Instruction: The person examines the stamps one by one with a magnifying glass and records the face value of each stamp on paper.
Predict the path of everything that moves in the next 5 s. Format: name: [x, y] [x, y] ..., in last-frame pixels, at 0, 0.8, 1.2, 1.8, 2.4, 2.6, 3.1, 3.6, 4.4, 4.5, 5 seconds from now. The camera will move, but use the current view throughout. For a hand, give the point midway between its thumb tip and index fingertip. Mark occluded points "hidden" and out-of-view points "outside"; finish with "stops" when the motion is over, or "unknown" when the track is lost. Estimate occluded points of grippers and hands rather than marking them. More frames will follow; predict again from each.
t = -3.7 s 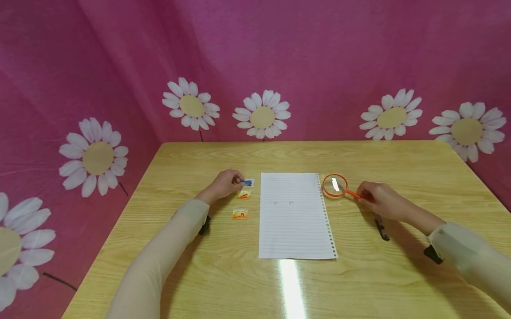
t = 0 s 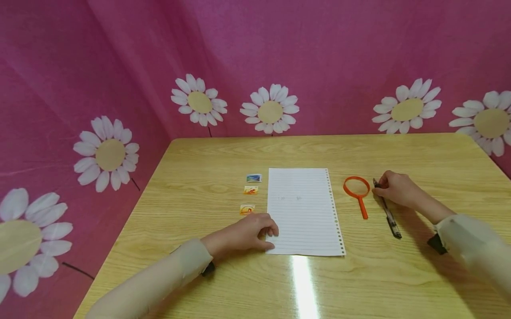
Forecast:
black pen: [387, 210] [391, 208] [395, 204] [406, 182] [390, 190] [379, 192] [358, 191] [347, 188] stops
right hand: [375, 187] [376, 183] [389, 188] [377, 184] [355, 191] [347, 192] [333, 194] [325, 193] stops

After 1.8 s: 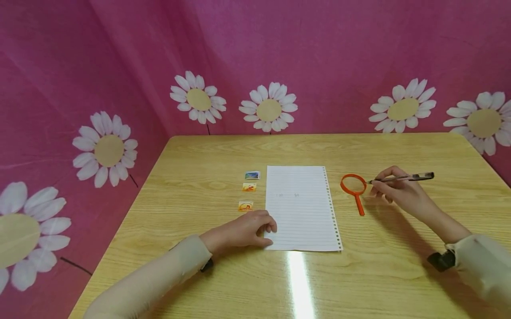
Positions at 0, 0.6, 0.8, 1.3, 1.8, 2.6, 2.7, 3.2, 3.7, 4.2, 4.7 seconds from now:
black pen: [402, 179] [387, 187] [376, 189] [355, 188] [345, 186] stops
right hand: [374, 181] [352, 188] [344, 189] [330, 192] [323, 191] stops

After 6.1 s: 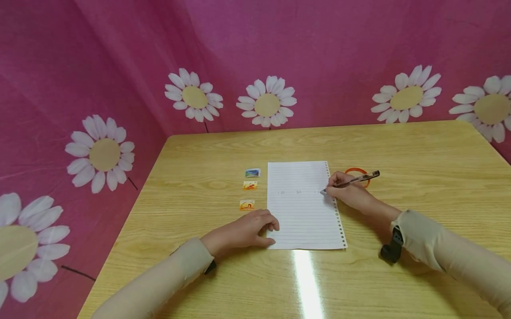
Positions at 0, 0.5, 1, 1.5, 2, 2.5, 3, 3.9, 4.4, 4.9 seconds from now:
black pen: [350, 182] [349, 183] [350, 183] [357, 185] [360, 188] [370, 190] [384, 190] [421, 187] [438, 187] [438, 187]
right hand: [328, 187] [328, 187] [328, 188] [329, 185] [329, 185] [337, 186] [349, 185] [382, 180] [395, 179] [400, 174]

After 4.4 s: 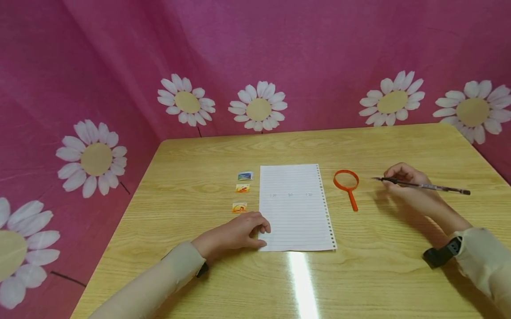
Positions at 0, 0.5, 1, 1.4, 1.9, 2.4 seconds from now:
black pen: [422, 186] [422, 187] [421, 184] [420, 189] [400, 195] [393, 195]
right hand: [382, 180] [386, 175] [385, 176] [386, 175] [392, 170] [381, 171]

